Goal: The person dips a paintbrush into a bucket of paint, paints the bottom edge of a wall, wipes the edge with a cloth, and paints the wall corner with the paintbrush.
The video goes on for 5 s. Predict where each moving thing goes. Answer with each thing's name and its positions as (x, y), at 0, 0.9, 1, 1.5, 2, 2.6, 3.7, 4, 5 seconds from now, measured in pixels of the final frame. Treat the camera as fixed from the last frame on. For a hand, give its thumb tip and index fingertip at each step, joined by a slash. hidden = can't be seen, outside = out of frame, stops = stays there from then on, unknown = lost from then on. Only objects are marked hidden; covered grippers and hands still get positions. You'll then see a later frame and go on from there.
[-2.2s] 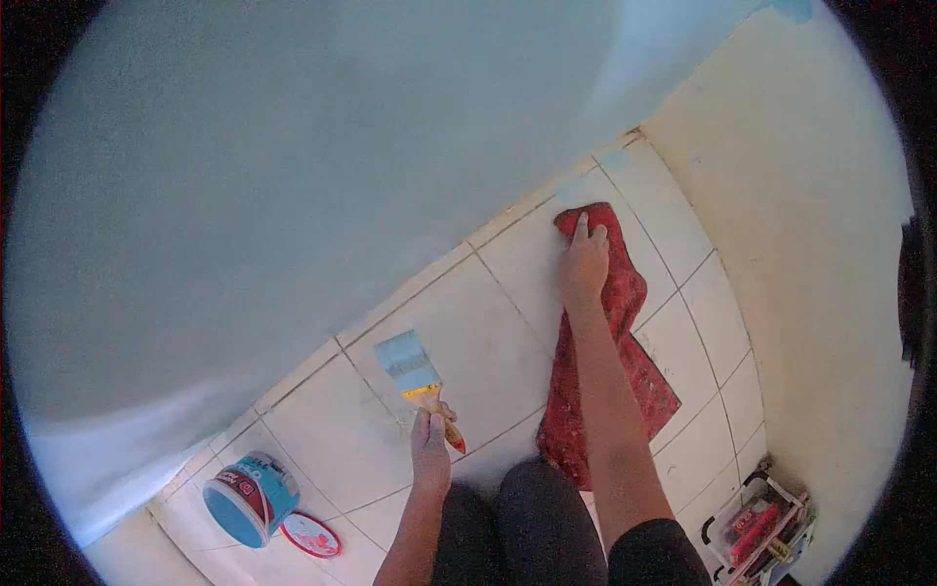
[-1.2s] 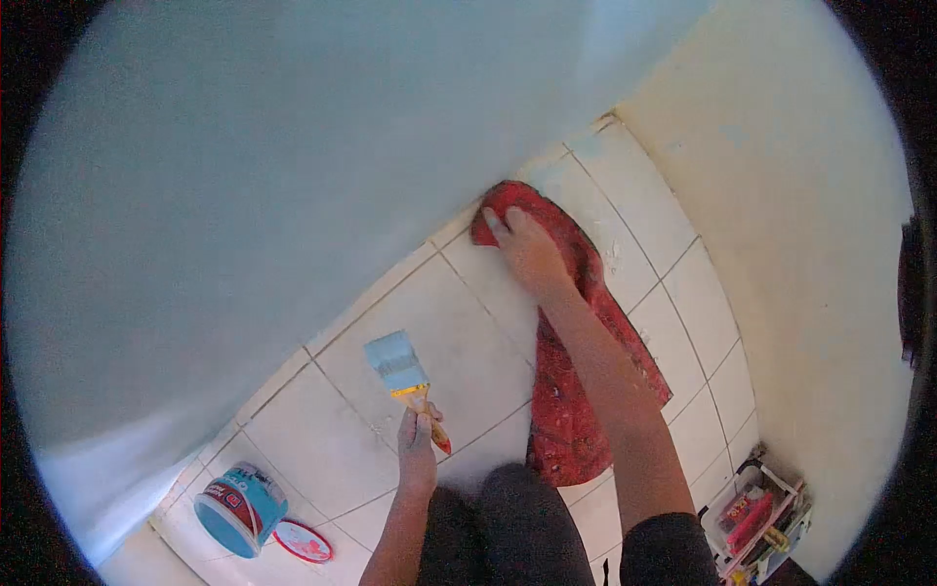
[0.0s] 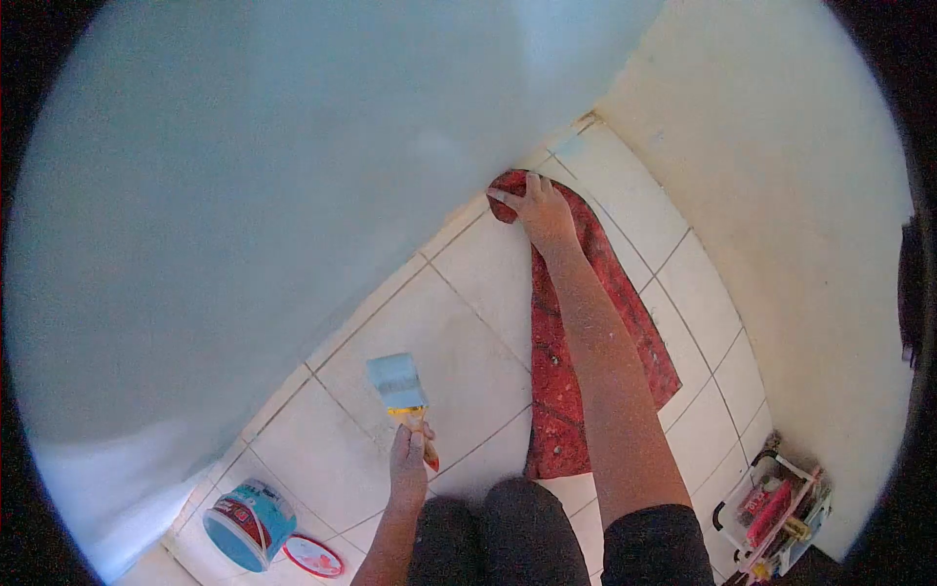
paintbrush with yellow handle: (404, 406) (506, 307) (500, 281) (472, 243) (486, 244) (493, 240) (467, 239) (523, 250) (502, 217)
red cloth: (586, 334) (603, 326) stops
left hand: (418, 429)/(428, 436) (502, 375)/(499, 374) (495, 381)/(499, 378) (453, 430)/(469, 425) (442, 442)/(457, 436) (427, 448)/(440, 443) (423, 454)/(435, 449) (418, 454)/(430, 448) (433, 409)/(444, 402)
right hand: (524, 204)/(499, 188) (509, 323)/(495, 336) (503, 291)/(496, 309) (475, 249)/(471, 271) (490, 256)/(490, 282) (500, 250)/(493, 276) (475, 251)/(469, 277) (532, 256)/(525, 282) (514, 227)/(509, 249)

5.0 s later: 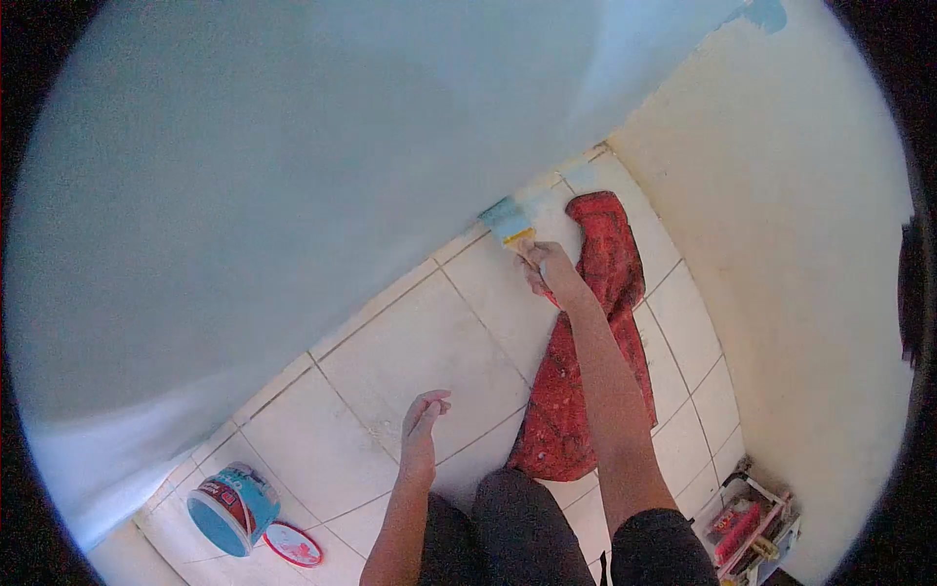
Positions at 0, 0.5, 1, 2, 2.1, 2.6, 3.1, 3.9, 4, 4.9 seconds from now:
paintbrush with yellow handle: (517, 234) (514, 224) (521, 216) (535, 209) (539, 210) (537, 207) (536, 211) (558, 201) stops
left hand: (439, 404)/(448, 398) (444, 403)/(453, 396) (450, 402)/(459, 394) (456, 400)/(464, 393) (456, 401)/(463, 395) (459, 395)/(466, 388) (455, 393)/(460, 384) (476, 362)/(486, 355) (474, 364)/(483, 357) (493, 357)/(502, 352)
right hand: (526, 245)/(520, 264) (518, 234)/(514, 253) (527, 228)/(522, 248) (539, 214)/(538, 236) (545, 218)/(543, 240) (537, 213)/(536, 235) (541, 220)/(536, 239) (563, 212)/(565, 229) (565, 197)/(564, 218) (570, 207)/(564, 221)

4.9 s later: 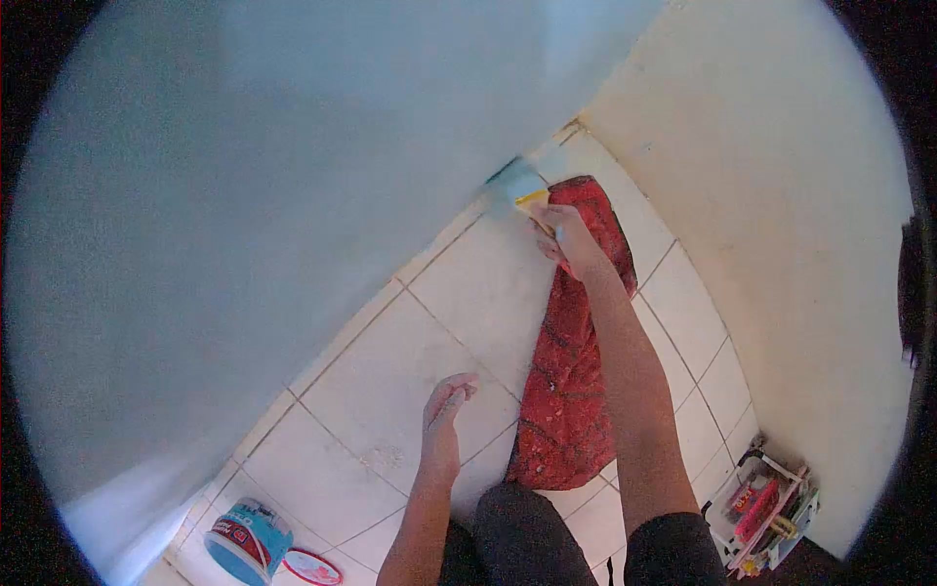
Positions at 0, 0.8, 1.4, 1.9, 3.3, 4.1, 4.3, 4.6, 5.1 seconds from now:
paintbrush with yellow handle: (530, 195) (575, 203) (548, 169) (561, 175) (547, 168) (505, 211) (505, 239) (473, 240) (479, 248)
left hand: (464, 392)/(475, 381) (468, 387)/(479, 375) (462, 388)/(474, 376) (466, 390)/(477, 379) (461, 388)/(474, 377) (470, 433)/(483, 425) (460, 429)/(473, 418) (447, 431)/(458, 419) (437, 434)/(449, 423)
right hand: (538, 205)/(534, 222) (597, 235)/(589, 215) (568, 181)/(560, 172) (578, 193)/(576, 188) (564, 195)/(558, 175) (527, 241)/(524, 231) (529, 269)/(524, 257) (496, 272)/(491, 254) (497, 282)/(495, 269)

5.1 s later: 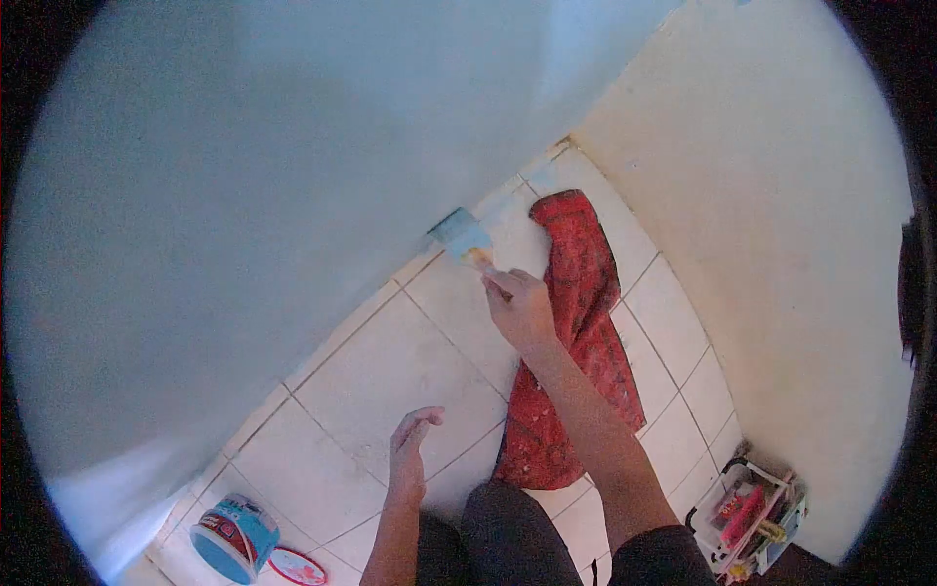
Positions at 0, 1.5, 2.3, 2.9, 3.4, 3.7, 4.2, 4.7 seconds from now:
paintbrush with yellow handle: (474, 251) outside hidden outside (219, 566) (222, 555) (217, 556) (205, 581)
left hand: (429, 425)/(441, 415) outside unknown
right hand: (490, 283)/(488, 270) outside unknown

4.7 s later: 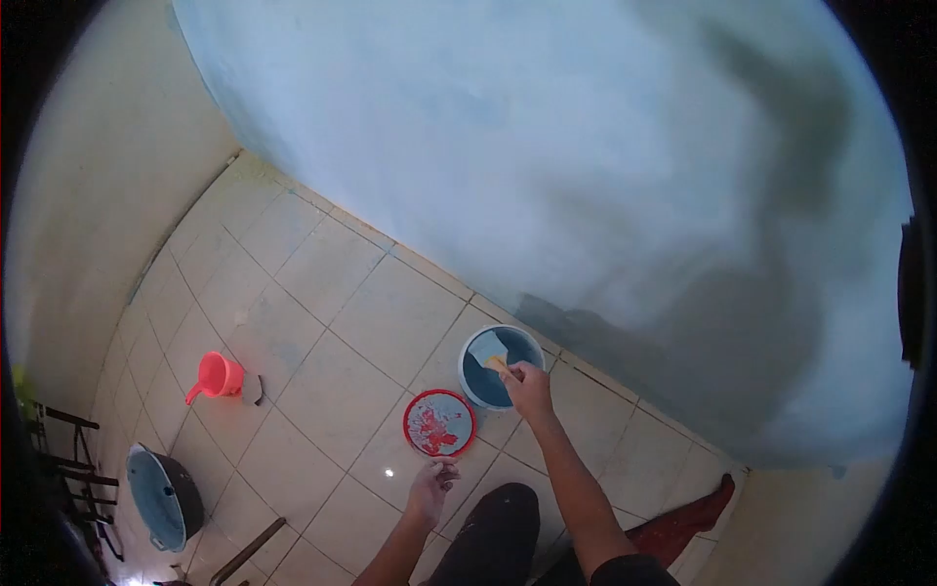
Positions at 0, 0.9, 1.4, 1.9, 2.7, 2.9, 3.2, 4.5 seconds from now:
paintbrush with yellow handle: (495, 359) outside outside (757, 535) (749, 481) (749, 482) (750, 480) (748, 487)
left hand: (439, 466)/(449, 462) (575, 579)/(584, 575) outside (740, 532)/(736, 534) (741, 498)/(736, 501) stops
right hand: (503, 374)/(510, 371) outside outside (749, 549)/(754, 544) (745, 491)/(748, 489) (746, 491)/(748, 489) (747, 490)/(748, 487) (744, 498)/(745, 496)

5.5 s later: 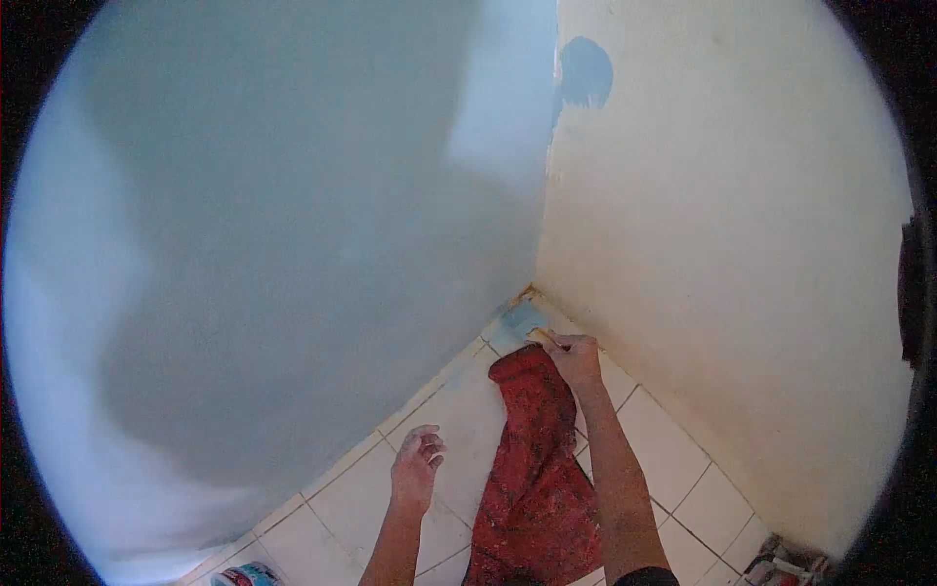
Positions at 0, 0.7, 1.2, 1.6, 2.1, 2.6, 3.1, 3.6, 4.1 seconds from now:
paintbrush with yellow handle: (534, 330) (549, 319) (544, 304) (545, 316) (536, 312) (543, 320) (550, 309) (556, 341) (497, 504)
left hand: (417, 438)/(432, 431) (417, 445)/(432, 438) (425, 451)/(439, 445) (423, 453)/(438, 445) (427, 459)/(441, 454) (418, 461)/(431, 456) (417, 467)/(431, 462) (413, 491)/(427, 486) (367, 533)/(391, 522)
right hand: (548, 346)/(554, 335) (564, 340)/(568, 329) (558, 315)/(565, 312) (556, 335)/(561, 326) (549, 326)/(552, 317) (557, 335)/(561, 326) (563, 331)/(566, 315) (563, 373)/(575, 364) (502, 545)/(512, 538)

